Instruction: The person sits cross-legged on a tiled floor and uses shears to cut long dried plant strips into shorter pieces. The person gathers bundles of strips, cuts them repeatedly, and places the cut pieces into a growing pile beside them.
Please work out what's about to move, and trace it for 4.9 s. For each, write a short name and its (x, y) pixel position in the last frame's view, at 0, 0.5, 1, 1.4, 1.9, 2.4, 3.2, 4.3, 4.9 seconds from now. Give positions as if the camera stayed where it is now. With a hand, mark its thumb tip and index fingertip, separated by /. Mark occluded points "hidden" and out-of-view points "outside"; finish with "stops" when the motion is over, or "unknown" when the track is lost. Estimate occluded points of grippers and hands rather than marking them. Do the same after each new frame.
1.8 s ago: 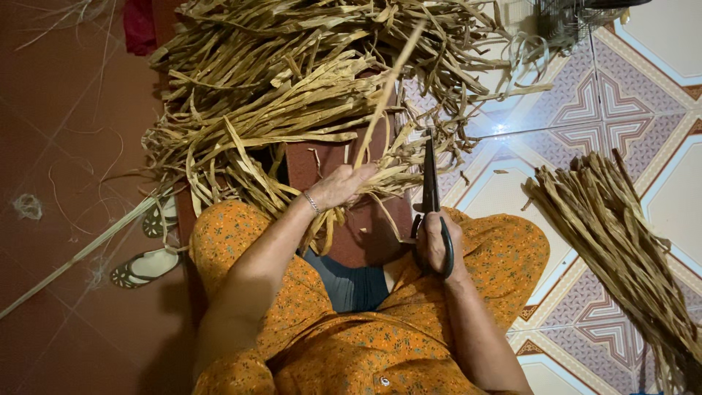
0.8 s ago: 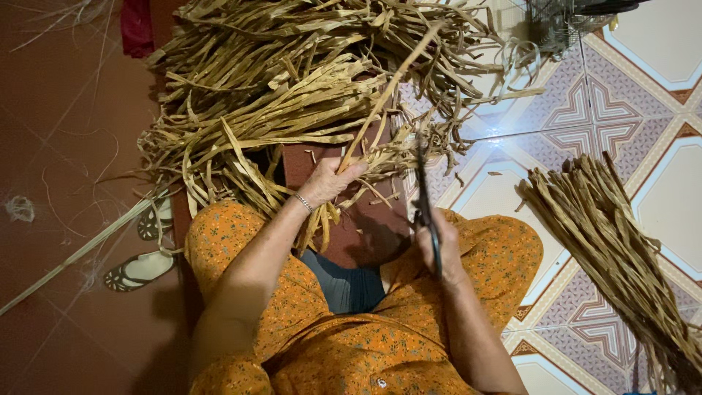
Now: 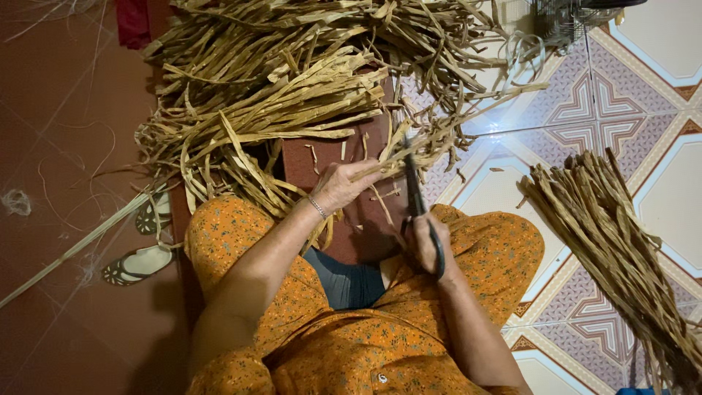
black-handled shears: (417, 203) (460, 165) (441, 153) (455, 153) (469, 157) (452, 169) (464, 142) (469, 155) (469, 155)
thick bundle of dried strips: (371, 173) (381, 191) (382, 196) (381, 188) (373, 166) (373, 186) (328, 116) (426, 191) (670, 279)
left hand: (377, 177)/(378, 163) (379, 203)/(389, 184) (378, 210)/(386, 191) (379, 200)/(385, 188) (366, 171)/(366, 156) (364, 196)/(378, 179) (340, 132)/(329, 116) (363, 178)/(380, 175) (588, 192)/(584, 185)
right hand: (419, 218)/(406, 214) (447, 186)/(465, 157) (431, 172)/(444, 149) (447, 157)/(454, 163) (468, 158)/(464, 163) (449, 177)/(450, 171) (459, 162)/(475, 146) (496, 188)/(483, 189) outside

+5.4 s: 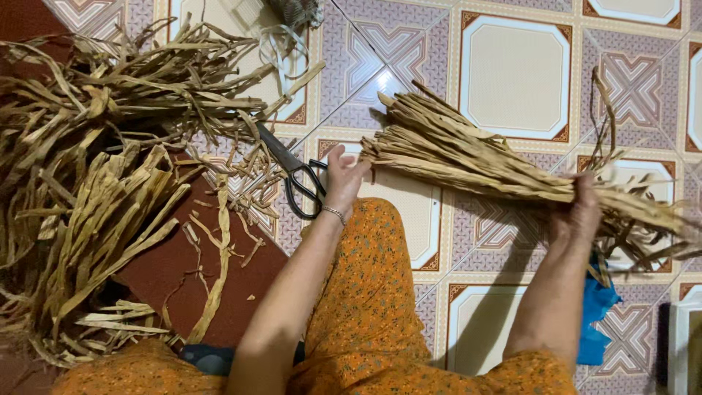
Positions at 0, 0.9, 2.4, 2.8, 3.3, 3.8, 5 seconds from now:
thick bundle of dried strips: (510, 176) (533, 181) hidden hidden hidden hidden hidden
small bunch of dried strips: (223, 263) (223, 263) (223, 263) (219, 240) (237, 253) (229, 266) (241, 261)
left hand: (371, 163)/(345, 146) (402, 102)/(394, 85) (181, 280)/(177, 276) (202, 270)/(197, 270) (216, 290)/(219, 290) (138, 354)/(143, 365) (210, 254)/(220, 261)
right hand: (584, 171)/(572, 175) (450, 220)/(465, 167) (270, 240)/(268, 209) (220, 234)/(233, 237) (237, 191)/(231, 200) (295, 151)/(289, 170) (198, 237)/(194, 245)

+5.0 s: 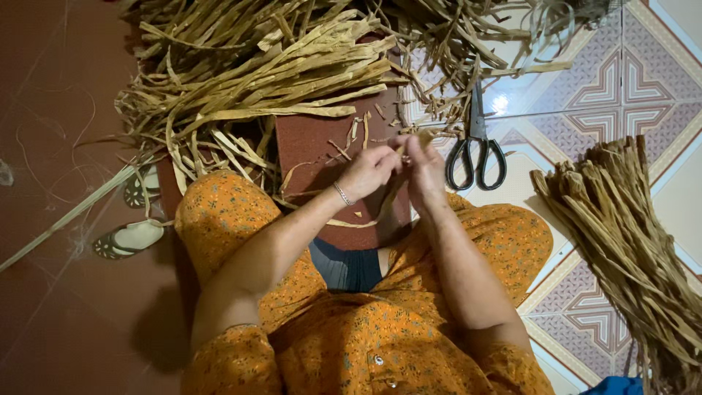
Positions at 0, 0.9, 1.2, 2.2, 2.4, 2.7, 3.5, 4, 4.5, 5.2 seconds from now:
small bunch of dried strips: (395, 181) (389, 215) (398, 224) (419, 163) (411, 170) (414, 191) (427, 194) (416, 167) (383, 161) (369, 159)
left hand: (396, 157)/(396, 168) (256, 188)/(260, 192) (310, 131)/(309, 114) (398, 166)/(394, 177) (374, 175)/(368, 187) (303, 176)/(301, 173) (309, 111)/(304, 89) (399, 137)/(390, 108) (392, 145)/(391, 142) (382, 131)/(384, 133)
right hand: (415, 137)/(402, 140) (511, 115)/(505, 128) (439, 121)/(437, 135) (470, 118)/(465, 124) (501, 114)/(499, 126) (530, 112)/(521, 121) (489, 114)/(477, 123) (450, 120)/(438, 120) (446, 142)/(452, 131) (459, 165)/(484, 154)

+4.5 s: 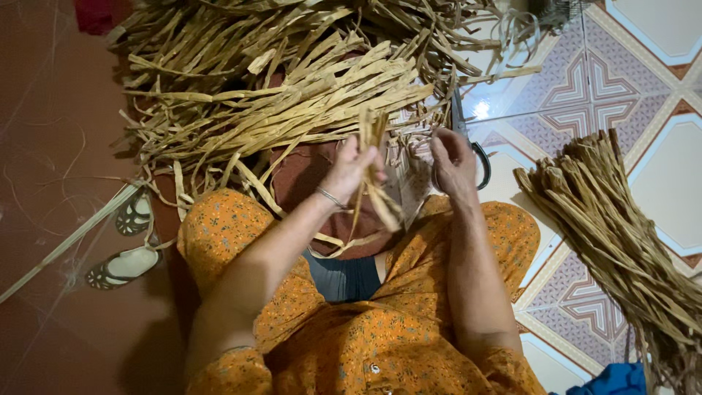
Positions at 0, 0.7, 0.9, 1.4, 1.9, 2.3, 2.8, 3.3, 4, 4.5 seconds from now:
black-handled shears: (463, 134) (455, 140) (458, 142) (412, 177) (404, 185) (404, 192) (446, 180) (433, 178) (407, 187) (407, 187)
small bunch of dried strips: (369, 170) (355, 168) (353, 167) (363, 165) (368, 176) (370, 180) (350, 141) (370, 121) (366, 154) (367, 156)
left hand: (376, 153)/(375, 150) (365, 140)/(367, 141) (360, 136)/(361, 133) (367, 138)/(369, 143) (386, 153)/(385, 156) (388, 157)/(389, 166) (376, 111)/(366, 113) (382, 99)/(386, 96) (386, 140)/(379, 146) (387, 145)/(383, 144)
right hand: (429, 146)/(435, 134) (446, 167)/(469, 154) (449, 158)/(472, 149) (404, 195)/(407, 178) (403, 203)/(394, 190) (399, 208)/(397, 202) (437, 178)/(428, 174) (426, 177)/(415, 183) (406, 193)/(395, 199) (403, 194)/(397, 202)

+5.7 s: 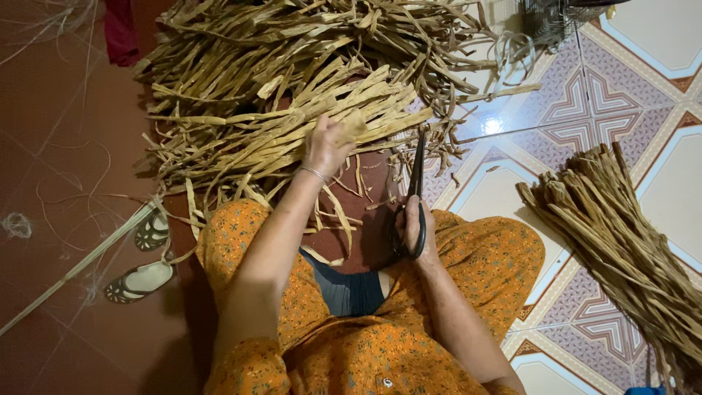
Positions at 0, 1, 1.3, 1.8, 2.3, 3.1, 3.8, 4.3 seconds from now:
black-handled shears: (415, 195) (409, 193) (400, 199) (412, 198) (404, 200) (399, 204) (440, 194) (419, 200)
small bunch of dried strips: (338, 148) (358, 174) (365, 172) (363, 169) (337, 148) (368, 167) (390, 134) (386, 140)
left hand: (347, 129)/(337, 120) (381, 172)/(373, 172) (385, 168)/(381, 166) (376, 161)/(373, 170) (348, 137)/(342, 138) (388, 168)/(383, 161) (398, 126)/(399, 124) (402, 142)/(396, 139)
right hand: (414, 198)/(400, 205) (403, 201)/(400, 206) (394, 209)/(397, 201) (410, 201)/(396, 208) (398, 204)/(393, 215) (397, 212)/(395, 216) (443, 193)/(421, 190) (419, 203)/(404, 212)

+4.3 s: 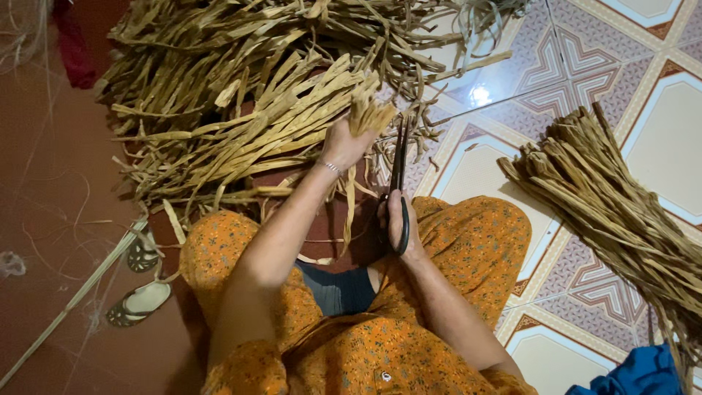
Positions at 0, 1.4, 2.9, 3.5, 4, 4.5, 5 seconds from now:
black-handled shears: (397, 189) (384, 195) (392, 194) (386, 197) (408, 191) (389, 192) (384, 196)
small bunch of dried strips: (358, 132) (350, 159) (339, 147) (352, 155) (329, 138) (345, 140) (350, 155)
left hand: (374, 132)/(368, 129) (368, 157)/(363, 155) (360, 145)/(353, 138) (371, 155)/(366, 150) (347, 138)/(340, 133) (358, 143)/(353, 143) (368, 156)/(363, 152)
right hand: (396, 192)/(385, 202) (383, 202)/(379, 214) (390, 201)/(379, 212) (383, 205)/(380, 213) (410, 190)/(390, 195) (387, 198)/(378, 210) (381, 203)/(376, 209)

